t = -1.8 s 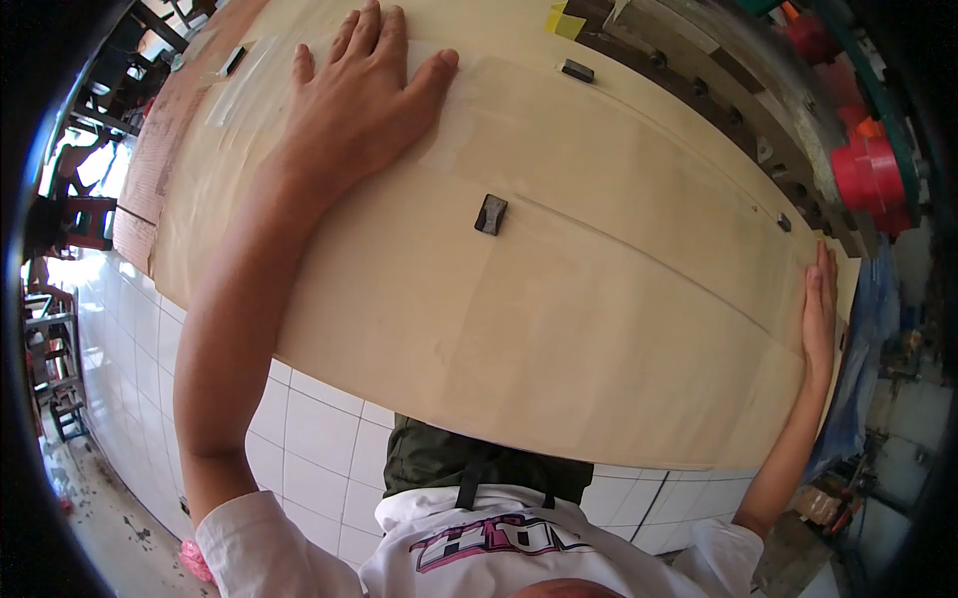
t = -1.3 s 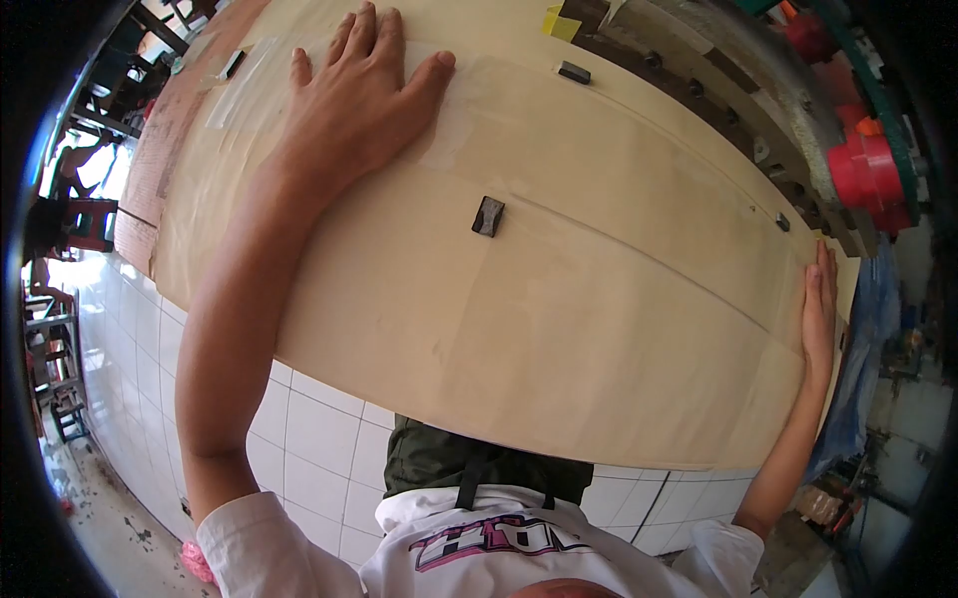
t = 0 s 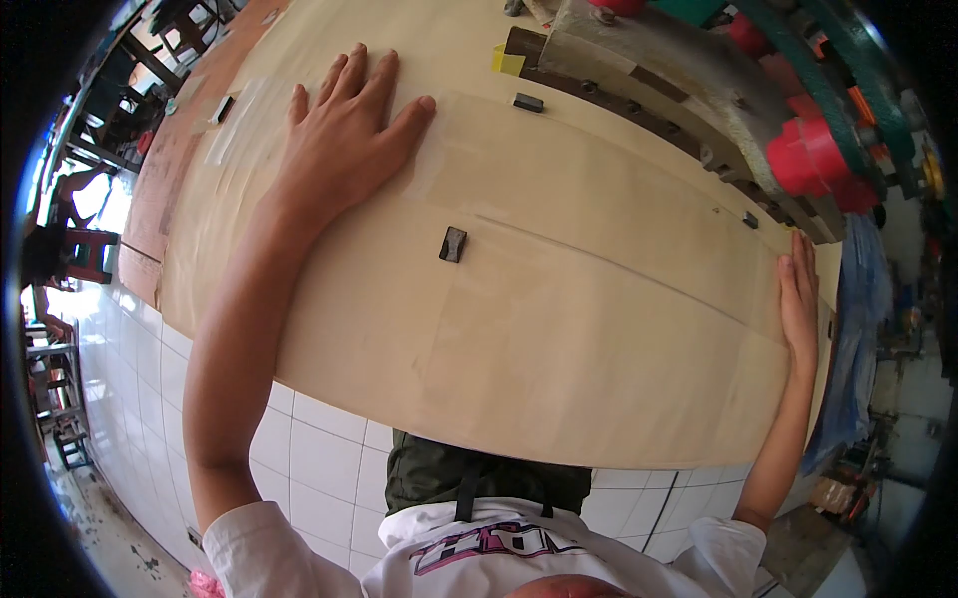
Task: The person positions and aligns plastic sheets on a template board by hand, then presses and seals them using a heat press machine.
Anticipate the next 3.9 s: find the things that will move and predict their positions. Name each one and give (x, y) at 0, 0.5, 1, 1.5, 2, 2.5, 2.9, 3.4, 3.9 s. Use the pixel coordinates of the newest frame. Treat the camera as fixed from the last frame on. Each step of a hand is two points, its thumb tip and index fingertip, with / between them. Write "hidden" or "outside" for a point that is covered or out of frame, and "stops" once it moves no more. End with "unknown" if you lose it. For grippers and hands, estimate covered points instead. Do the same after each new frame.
clear plastic sheet: (573, 196) (574, 192) (582, 193) (628, 211) (599, 202) (611, 206) (575, 189) (580, 190) (586, 196)

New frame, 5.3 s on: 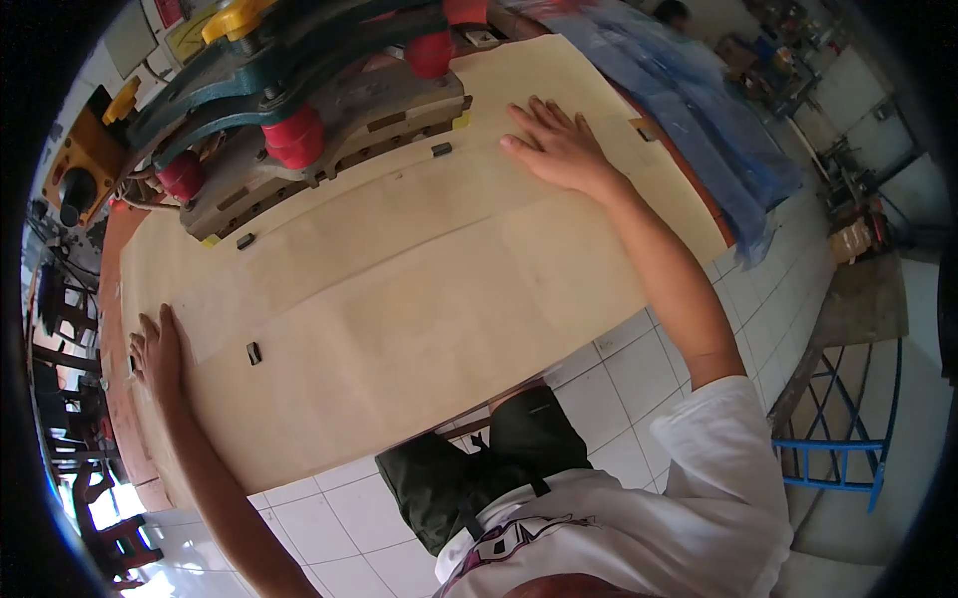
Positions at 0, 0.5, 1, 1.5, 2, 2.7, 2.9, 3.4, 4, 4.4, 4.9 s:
clear plastic sheet: (356, 239) (337, 243) (325, 250) (328, 242) (315, 249) (326, 242) (328, 240) (338, 241) (346, 238) hidden hidden
left hand: (166, 309)/(139, 316) (170, 317)/(145, 323) (163, 311)/(136, 330) (163, 308)/(137, 327) (162, 307)/(147, 302) (196, 275)/(179, 319) (206, 260)/(187, 314) (217, 266)/(179, 297) (212, 265)/(187, 247) unknown

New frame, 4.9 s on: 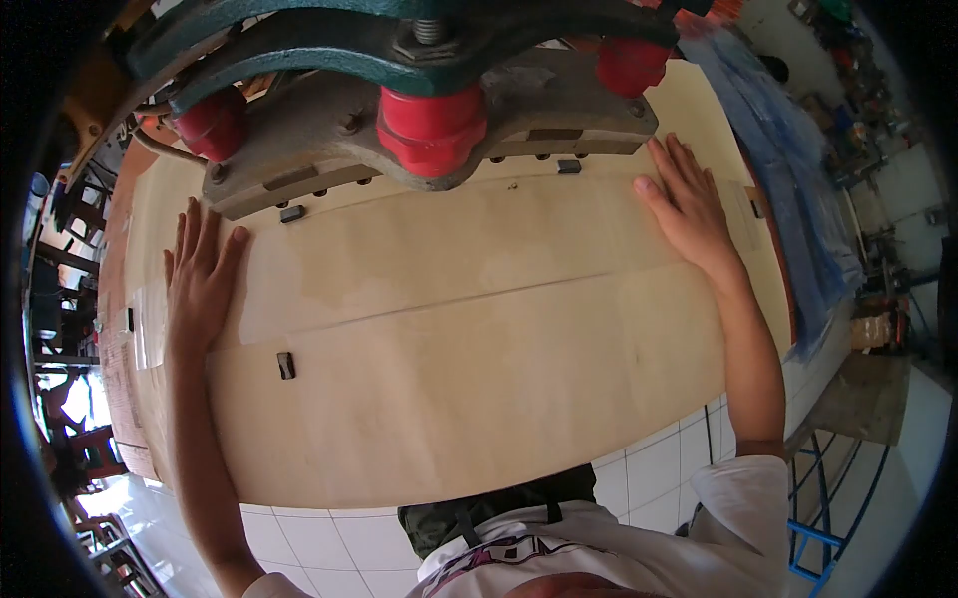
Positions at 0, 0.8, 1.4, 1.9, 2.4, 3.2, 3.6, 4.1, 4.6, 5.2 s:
clear plastic sheet: hidden (407, 249) (426, 239) (418, 238) (421, 226) (420, 245) (430, 254) stops

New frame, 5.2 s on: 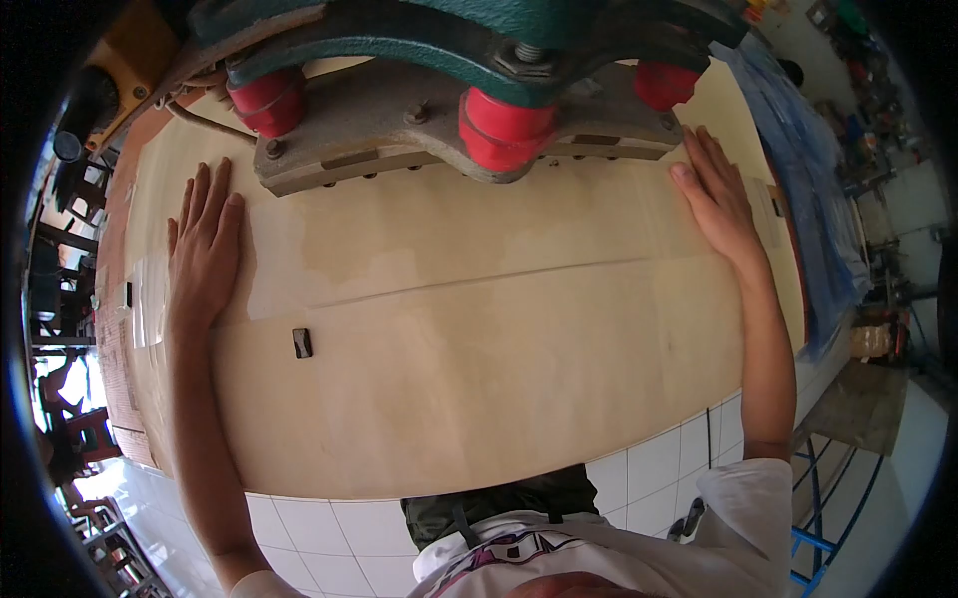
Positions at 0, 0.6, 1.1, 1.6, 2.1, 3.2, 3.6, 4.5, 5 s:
clear plastic sheet: (451, 227) (452, 226) (451, 229) (420, 226) (441, 214) (457, 208) stops

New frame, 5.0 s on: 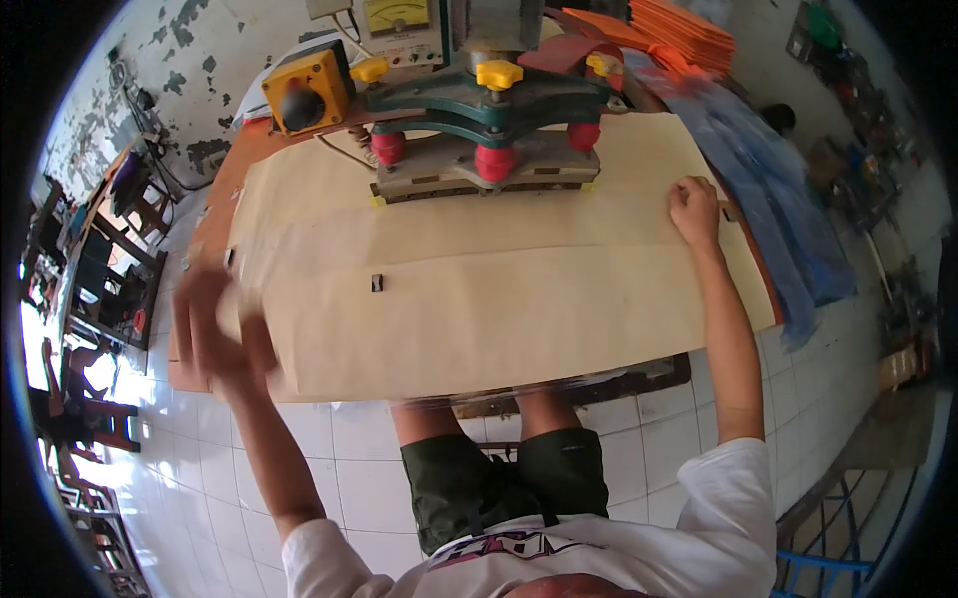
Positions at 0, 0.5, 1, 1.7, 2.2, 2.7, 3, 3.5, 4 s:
left hand: (239, 294)/(229, 274) (543, 483)/(529, 450) (594, 461)/(600, 439) (479, 537)/(468, 524) (363, 441)/(364, 437) (310, 168)/(314, 168) (327, 178)/(324, 174) stops
right hand: (675, 187)/(677, 187) (676, 190)/(678, 190) (675, 192)/(677, 192) (673, 191)/(676, 192) (672, 191)/(674, 189) (677, 191)/(676, 185) (722, 172)/(734, 156) (817, 261)/(832, 258) (822, 258)/(825, 260)

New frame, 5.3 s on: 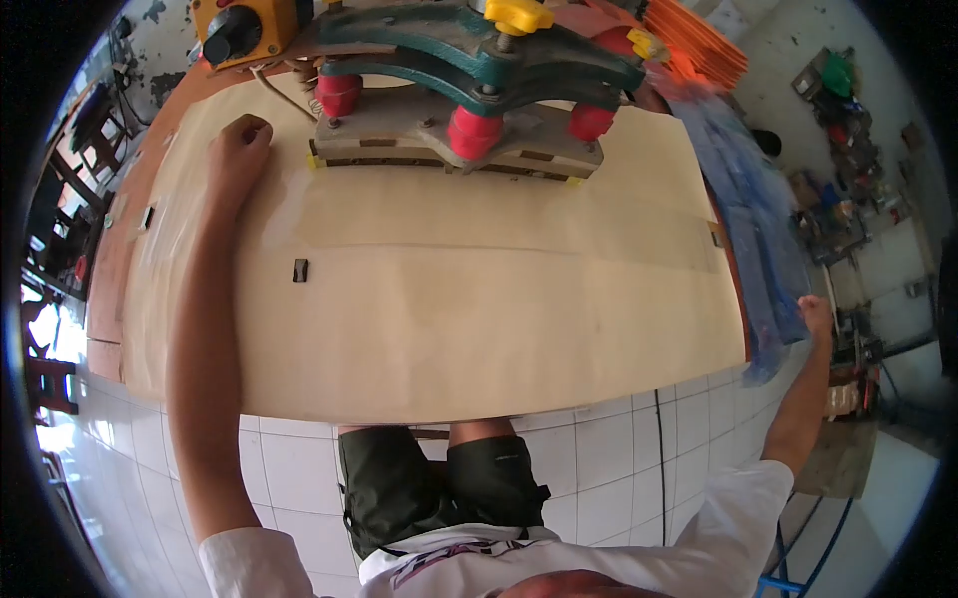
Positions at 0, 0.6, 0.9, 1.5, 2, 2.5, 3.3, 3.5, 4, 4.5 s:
clear plastic sheet: (763, 224) (765, 225) (767, 223) (795, 231) (754, 238) (558, 361) (431, 364) (425, 368) (417, 344) (430, 342)
right hand: (795, 296)/(797, 301) (800, 301)/(798, 296) (808, 305)/(801, 298) (860, 271)/(863, 278) (810, 319)/(801, 301) (456, 478)/(461, 450) (340, 500)/(323, 477) (338, 502)/(321, 479) (349, 479)/(328, 445) (460, 499)/(491, 410)

